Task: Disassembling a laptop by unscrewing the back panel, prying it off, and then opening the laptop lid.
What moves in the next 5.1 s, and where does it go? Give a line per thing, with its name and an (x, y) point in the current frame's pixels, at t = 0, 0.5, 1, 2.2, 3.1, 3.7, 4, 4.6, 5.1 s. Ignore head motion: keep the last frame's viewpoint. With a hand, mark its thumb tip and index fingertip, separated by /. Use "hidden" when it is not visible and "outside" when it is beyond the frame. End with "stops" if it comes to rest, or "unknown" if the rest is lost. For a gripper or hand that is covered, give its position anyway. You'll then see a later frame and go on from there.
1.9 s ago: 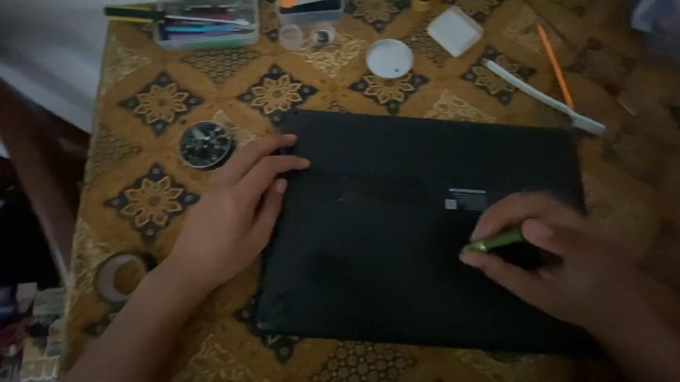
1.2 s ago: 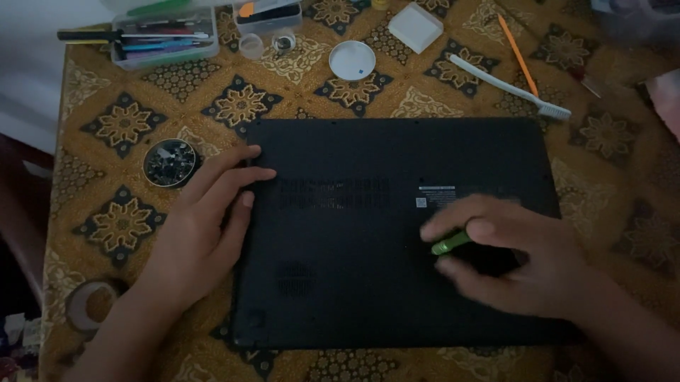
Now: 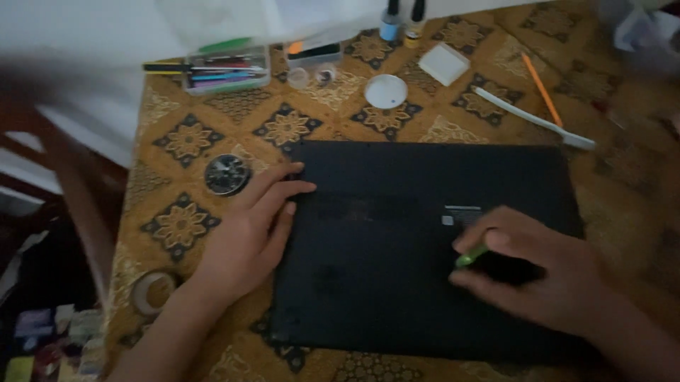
green precision screwdriver: (473, 254) (476, 252) (475, 247) (482, 95) (408, 31) (403, 42) (409, 64) (404, 157) (362, 240)
round white lid: (386, 91) (386, 91) (386, 91) (386, 91) (386, 91) (384, 93) (393, 133) (381, 236) (381, 236)
left hand: (295, 206)/(312, 185) (291, 209)/(310, 189) (293, 206)/(313, 186) (293, 204)/(312, 183) (288, 203)/(305, 185) (285, 203)/(302, 184) (264, 201)/(277, 165) (259, 208)/(281, 167) (269, 201)/(282, 168)
right hand: (460, 289)/(491, 222) (479, 281)/(476, 211) (475, 271)/(485, 207) (469, 117)/(459, 97) (379, 71)/(391, 20) (375, 116)/(379, 79) (395, 163)/(386, 117) (389, 244)/(370, 186) (351, 266)/(364, 199)

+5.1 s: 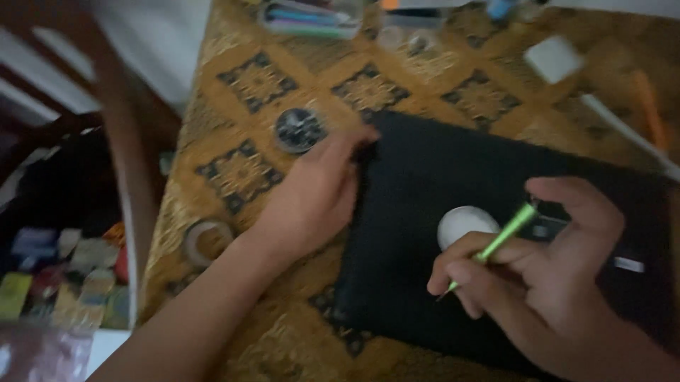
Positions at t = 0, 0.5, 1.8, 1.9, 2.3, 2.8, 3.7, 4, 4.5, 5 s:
green precision screwdriver: (497, 243) (377, 289) (355, 310) (360, 317) (349, 316) (367, 301) (352, 310) (348, 312) (363, 307) hidden
left hand: (352, 173)/(375, 138) (357, 171)/(372, 140) (386, 192)/(389, 141) stops
right hand: (469, 268)/(519, 198) (365, 310)/(384, 241) (355, 335)/(353, 316) (355, 354)/(356, 326) (358, 337)/(355, 324) (344, 330)/(374, 305) (349, 340)/(353, 303) (352, 339)/(318, 315) (354, 328)/(363, 319) (362, 334)/(355, 308)

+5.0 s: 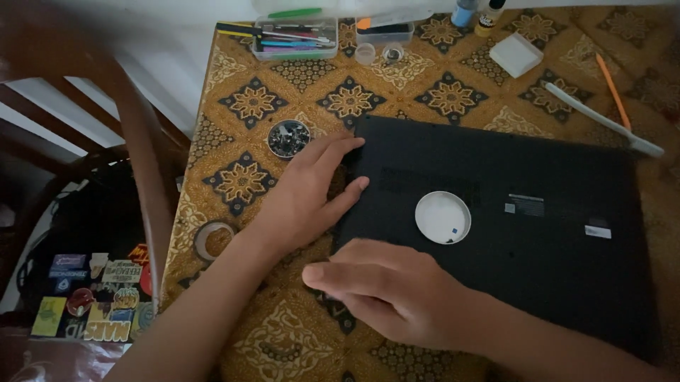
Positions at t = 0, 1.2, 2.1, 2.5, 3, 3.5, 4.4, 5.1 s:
green precision screwdriver: hidden (331, 281) (441, 195) (508, 185) (533, 188) outside outside outside
left hand: (364, 182)/(363, 139) (363, 182)/(362, 140) (364, 184)/(363, 141) (440, 243)/(434, 202) (453, 229)/(449, 220) (432, 208)/(441, 198) (321, 223)/(351, 197) (386, 191)/(403, 196)
right hand: (337, 294)/(319, 260) (342, 290)/(324, 254) (441, 223)/(474, 147) (497, 207)/(547, 136) (510, 214)/(583, 138) outside outside outside

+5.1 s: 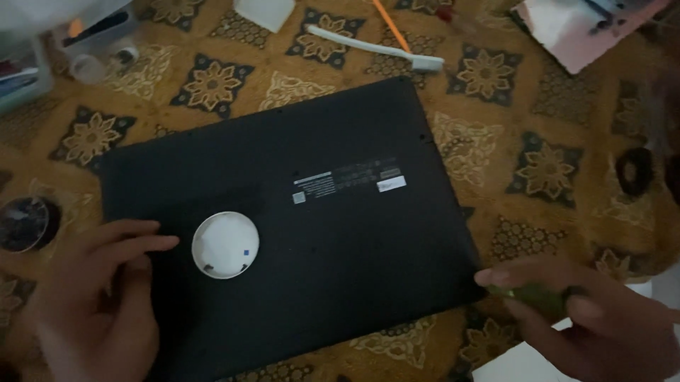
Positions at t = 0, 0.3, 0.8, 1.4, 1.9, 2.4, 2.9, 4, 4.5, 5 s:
green precision screwdriver: (531, 295) (539, 294) (417, 298) (418, 298) (502, 255) (485, 256) (441, 278) (402, 286) (398, 297) (406, 283)
left hand: (136, 247)/(169, 238) (132, 249)/(171, 239) (135, 255)/(167, 236) (114, 277)/(162, 246) (104, 281)/(145, 258) (108, 271)/(148, 257) (109, 273)/(154, 253) (106, 275)/(150, 250) (105, 273)/(148, 251) (105, 278)/(148, 256)
right hand: (524, 316)/(554, 284) (551, 286)/(501, 269) (419, 337)/(433, 271) (402, 315)/(390, 284) (455, 248)/(485, 272) (483, 256)/(449, 253) (461, 266)/(433, 257) (409, 303)/(431, 238) (387, 308)/(418, 266) (399, 295)/(418, 258)

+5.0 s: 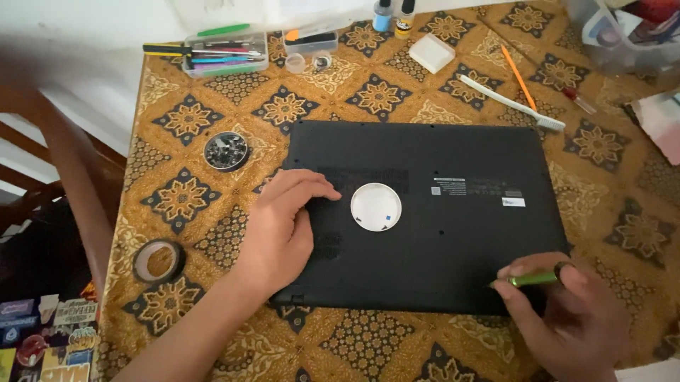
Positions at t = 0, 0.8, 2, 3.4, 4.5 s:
green precision screwdriver: (531, 279) (524, 277) (531, 281) (528, 274) (407, 175)
left hand: (297, 206)/(336, 199) (313, 209)/(340, 210) (318, 211)/(342, 208) (317, 212)/(341, 209) (390, 230)/(380, 202)
right hand: (509, 295)/(564, 252) (503, 293)/(544, 256) (510, 293)/(560, 262) (523, 288)/(558, 253) (408, 190)/(425, 120)

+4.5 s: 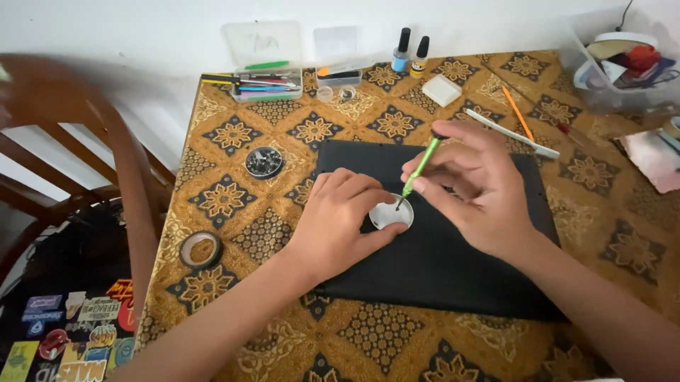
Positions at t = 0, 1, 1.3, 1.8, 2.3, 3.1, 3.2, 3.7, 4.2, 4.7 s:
green precision screwdriver: (419, 170) (468, 149) (471, 156) (470, 161) (467, 158) (475, 148) (486, 140) (488, 137) (481, 193) (469, 169)
left hand: (402, 226)/(394, 202) (344, 173)/(354, 170) (341, 170)/(352, 168) (339, 175)/(351, 171) (338, 174)/(352, 171) (340, 174)/(354, 171) (341, 173)/(354, 171) (342, 169)/(351, 175) (328, 208)/(334, 208) (340, 173)/(351, 174)
right hand: (419, 184)/(434, 126) (462, 168)/(477, 124) (462, 175)/(480, 132) (456, 178)/(475, 134) (458, 176)/(472, 130) (467, 166)/(479, 115) (476, 158)/(497, 107) (478, 165)/(502, 99) (501, 180)/(464, 186) (459, 204)/(484, 129)

